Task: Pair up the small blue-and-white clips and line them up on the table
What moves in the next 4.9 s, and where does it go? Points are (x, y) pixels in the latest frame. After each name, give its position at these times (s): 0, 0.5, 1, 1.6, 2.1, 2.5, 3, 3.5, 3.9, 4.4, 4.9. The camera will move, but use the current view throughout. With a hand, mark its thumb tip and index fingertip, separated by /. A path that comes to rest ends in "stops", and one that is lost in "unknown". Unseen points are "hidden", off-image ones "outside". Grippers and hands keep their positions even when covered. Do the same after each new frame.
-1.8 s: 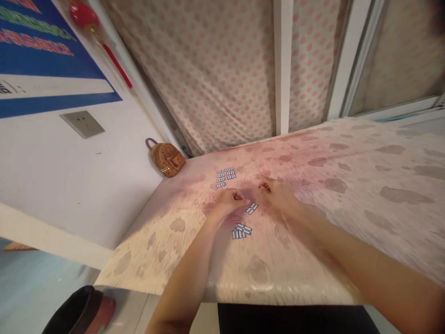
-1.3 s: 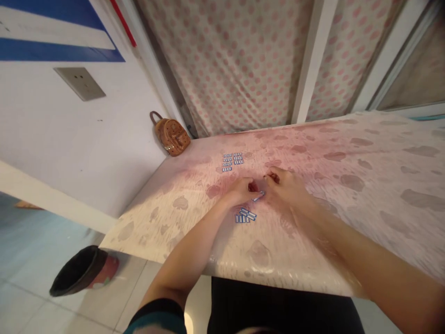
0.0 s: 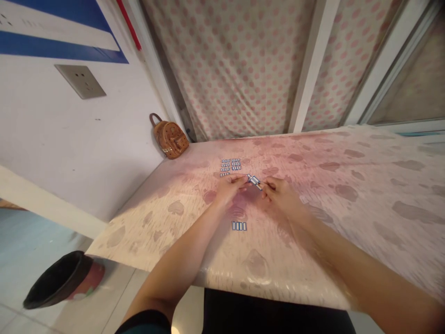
small blue-and-white clip: (252, 179) (255, 179) (256, 180) (255, 178) (255, 176) (253, 173) (255, 173) (262, 176) (268, 179) (258, 179) (259, 177)
small blue-and-white clip: (257, 183) (258, 184) (258, 184) (259, 178) (260, 178) (258, 174) (259, 175) (264, 177) (268, 179) (259, 180) (259, 177)
left hand: (250, 177)/(249, 177) (254, 178)/(254, 178) (256, 179)/(255, 180) (254, 177)/(253, 179) (255, 175)/(254, 179) (252, 172)/(252, 176) (253, 173)/(254, 175) (261, 179)/(264, 178) (265, 186)/(268, 184) (258, 175)/(256, 173) (260, 177)/(257, 181)
right hand: (262, 185)/(263, 193) (261, 184)/(268, 195) (260, 184)/(266, 194) (261, 182)/(263, 188) (259, 184)/(259, 176) (263, 180)/(260, 174) (264, 179)/(263, 181) (260, 185)/(257, 191) (274, 177)/(261, 171) (254, 189)/(260, 199) (255, 186)/(263, 197)

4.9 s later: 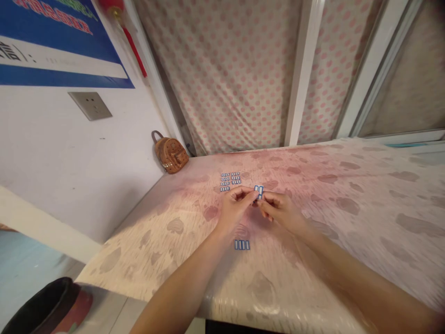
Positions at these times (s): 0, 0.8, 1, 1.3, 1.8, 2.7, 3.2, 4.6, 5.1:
small blue-and-white clip: (259, 192) (242, 186) (237, 183) (238, 184) (244, 187) hidden hidden hidden hidden
small blue-and-white clip: (259, 192) (243, 186) (239, 184) (240, 185) (245, 188) hidden hidden hidden hidden
small blue-and-white clip: (242, 245) (242, 245) (239, 245) (239, 246) (247, 202) (258, 196) (258, 197) (237, 188) (237, 188)
left hand: (260, 192)/(257, 196) (238, 184)/(237, 185) (233, 182)/(233, 182) (234, 182)/(233, 183) (239, 185)/(239, 186) (254, 195)/(254, 196) (255, 194)/(255, 196) (231, 184)/(227, 181) (198, 185)/(198, 192)
right hand: (256, 202)/(265, 212) (252, 213)/(255, 216) (245, 243)/(248, 239) (247, 247)/(249, 243) (257, 205)/(252, 209) (266, 198)/(269, 203) (265, 197)/(267, 199) (271, 191)/(268, 193) (278, 184)/(287, 202)

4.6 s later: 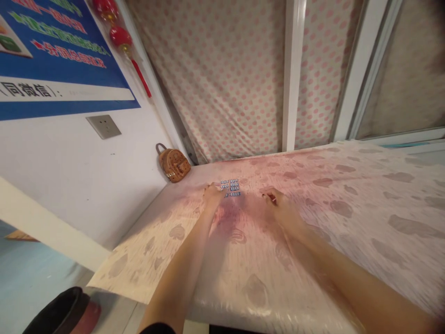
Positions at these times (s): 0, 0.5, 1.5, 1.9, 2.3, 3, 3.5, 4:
left hand: (229, 190)/(225, 188) (197, 193)/(198, 200) (202, 192)/(202, 198) (204, 193)/(204, 198) (207, 193)/(206, 199) (209, 194)/(209, 200) (218, 191)/(216, 185) (241, 185)/(237, 180)
right hand: (265, 196)/(263, 198) (272, 189)/(282, 206) (272, 191)/(280, 207) (273, 192)/(279, 207) (269, 193)/(273, 206) (267, 201)/(270, 210) stops

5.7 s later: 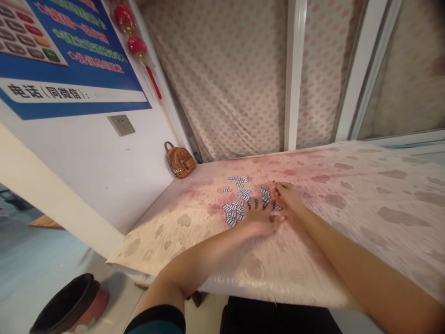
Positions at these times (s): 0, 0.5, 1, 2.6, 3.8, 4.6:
pile of blue-and-white clips: (243, 202) (249, 198) (248, 203) (256, 207) hidden (253, 211)
left hand: (288, 216)/(274, 200) (263, 216)/(260, 197) (272, 238)/(269, 215) (256, 216)/(253, 199) unknown

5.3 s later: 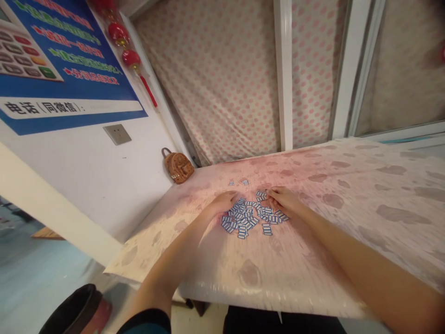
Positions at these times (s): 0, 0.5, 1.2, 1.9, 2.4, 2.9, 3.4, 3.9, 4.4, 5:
left hand: (236, 197)/(240, 194) (238, 185)/(240, 181) (241, 198)/(243, 191) (254, 199)/(255, 194) (262, 205)/(259, 196) (254, 222)/(250, 205) (247, 230)/(245, 212) (247, 220)/(246, 207) (255, 221)/(253, 206) (264, 210)/(259, 199)

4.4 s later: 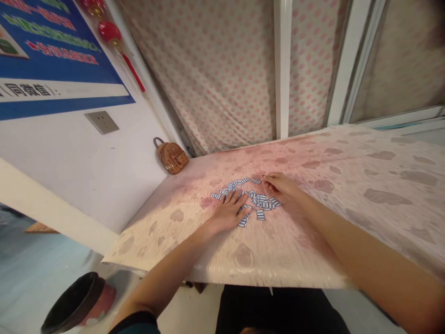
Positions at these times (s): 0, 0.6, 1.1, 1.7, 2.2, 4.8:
left hand: (249, 207)/(248, 193) (258, 197)/(254, 187) (257, 200)/(254, 190) (267, 205)/(268, 192) (268, 203)/(267, 191) (231, 188)/(232, 187)
right hand: (260, 177)/(264, 183) (260, 178)/(264, 184) (261, 179)/(265, 184) (268, 172)/(269, 179) (276, 174)/(276, 181) (269, 174)/(274, 183)

